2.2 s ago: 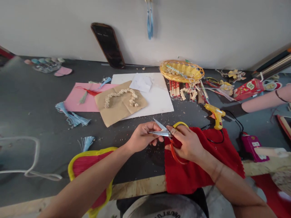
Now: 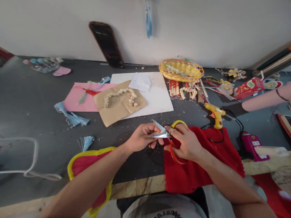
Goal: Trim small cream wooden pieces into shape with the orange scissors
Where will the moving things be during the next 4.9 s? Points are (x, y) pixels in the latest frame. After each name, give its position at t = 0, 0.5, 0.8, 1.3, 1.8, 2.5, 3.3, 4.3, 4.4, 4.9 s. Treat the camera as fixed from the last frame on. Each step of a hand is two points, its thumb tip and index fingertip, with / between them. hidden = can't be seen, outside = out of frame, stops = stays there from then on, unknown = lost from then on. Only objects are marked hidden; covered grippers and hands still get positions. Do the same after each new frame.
right hand: (166, 146)/(164, 127) (165, 145)/(165, 125) (165, 146)/(166, 125) (165, 145)/(166, 125) (166, 145)/(165, 126) (166, 145)/(166, 126) (165, 150)/(165, 129) (166, 149)/(165, 129) (165, 151)/(164, 130) (166, 155)/(164, 134)

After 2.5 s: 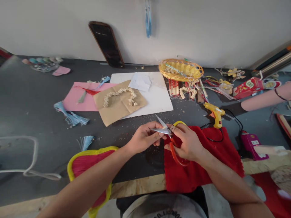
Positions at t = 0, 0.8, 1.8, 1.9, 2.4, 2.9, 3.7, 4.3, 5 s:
orange and yellow handled scissors: (170, 132) (169, 135) (170, 135) (169, 135) (170, 137) (169, 137) (170, 137) (176, 125) (168, 130)
small cream wooden piece: (162, 130) (160, 133) (162, 132) (162, 132) (163, 133) (161, 135) (163, 134) (146, 114) hidden
left hand: (166, 134)/(163, 133) (165, 137)/(162, 137) (166, 136)/(164, 138) (166, 136)/(163, 138) (166, 136)/(163, 140) (165, 137)/(163, 141) (167, 137)/(165, 141) (150, 115)/(149, 119) (158, 129)/(161, 128)
right hand: (166, 145)/(166, 126) (165, 149)/(165, 128) (165, 148)/(165, 128) (165, 150)/(164, 129) (166, 154)/(164, 134) (164, 152)/(164, 129) (165, 154)/(163, 133) (170, 135)/(173, 116) (169, 139)/(166, 124)

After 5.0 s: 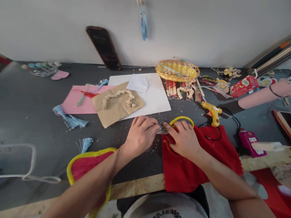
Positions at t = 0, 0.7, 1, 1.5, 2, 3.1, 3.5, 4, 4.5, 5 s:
orange and yellow handled scissors: (166, 130) (169, 130) (169, 129) (168, 129) (167, 130) (167, 132) (175, 124) (173, 123) (176, 120) (175, 121)
small cream wooden piece: hidden (154, 123) (155, 125) (155, 124) (155, 125) (154, 127) (157, 126) (153, 120) (151, 117) hidden
left hand: (156, 129)/(159, 128) (155, 122)/(155, 126) (157, 130)/(154, 130) (159, 130)/(158, 130) (159, 129)/(157, 130) (160, 133)/(159, 131) (159, 129)/(158, 130) (151, 121)/(155, 122) (150, 120)/(152, 118) (155, 136)/(153, 134)
right hand: (167, 139)/(164, 124) (167, 136)/(168, 119) (165, 137)/(166, 120) (165, 139)/(166, 121) (164, 141)/(165, 122) (164, 142)/(164, 124) (171, 132)/(172, 117) (170, 131)/(172, 117) (172, 128)/(174, 113) (171, 128)/(173, 114)

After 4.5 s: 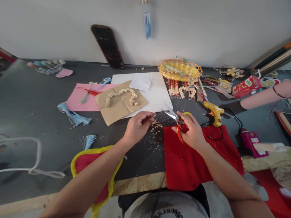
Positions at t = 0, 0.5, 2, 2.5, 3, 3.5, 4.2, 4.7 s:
orange and yellow handled scissors: (178, 119) (177, 120) (171, 129) (170, 130) (173, 126) (174, 124) (171, 125) (171, 127)
left hand: (152, 118)/(154, 116) (157, 134)/(155, 132) (158, 126)/(158, 127) (159, 126)/(158, 129) (160, 124)/(158, 125) (150, 123)/(155, 122) (156, 121)/(158, 121) (161, 125)/(160, 126)
right hand: (174, 127)/(177, 112) (173, 127)/(175, 113) (167, 139)/(168, 121) (166, 140)/(166, 123) (169, 135)/(170, 120) (171, 132)/(172, 118) (168, 136)/(170, 119) (167, 137)/(169, 121)

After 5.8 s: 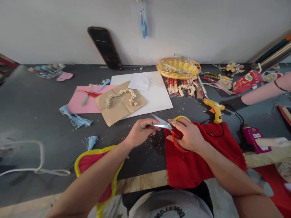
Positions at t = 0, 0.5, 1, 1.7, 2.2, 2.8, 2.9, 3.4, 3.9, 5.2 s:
orange and yellow handled scissors: (170, 127) (178, 123) (170, 127) (174, 121) (174, 121) (173, 122) stops
small cream wooden piece: (160, 124) (161, 125) (161, 124) (152, 120) hidden hidden hidden hidden hidden hidden
left hand: (159, 127)/(161, 128) (161, 124)/(161, 124) (164, 126)/(161, 128) (147, 122)/(152, 120) (151, 122)/(154, 121) (151, 123)/(153, 123) (150, 123)/(153, 123) (150, 123)/(153, 123) (150, 123)/(152, 124) (150, 126)/(152, 127)
right hand: (168, 136)/(167, 120) (172, 131)/(173, 117) (167, 137)/(167, 121) (171, 129)/(173, 115) (173, 128)/(173, 115) (173, 129)/(172, 116) stops

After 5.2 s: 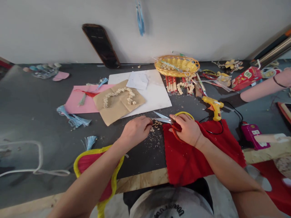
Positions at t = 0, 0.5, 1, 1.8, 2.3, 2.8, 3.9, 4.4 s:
left hand: (149, 125)/(151, 126) (151, 125)/(152, 127) (148, 121)/(150, 122) (150, 122)/(152, 123) (150, 123)/(152, 124) (151, 123)/(152, 123) (151, 122)/(152, 123) (158, 121)/(158, 124)
right hand: (172, 128)/(170, 115) (172, 128)/(170, 115) (172, 128)/(169, 115) (172, 128)/(169, 116) (172, 128)/(169, 116) (172, 128)/(169, 116) (171, 128)/(169, 116) (166, 134)/(167, 117)

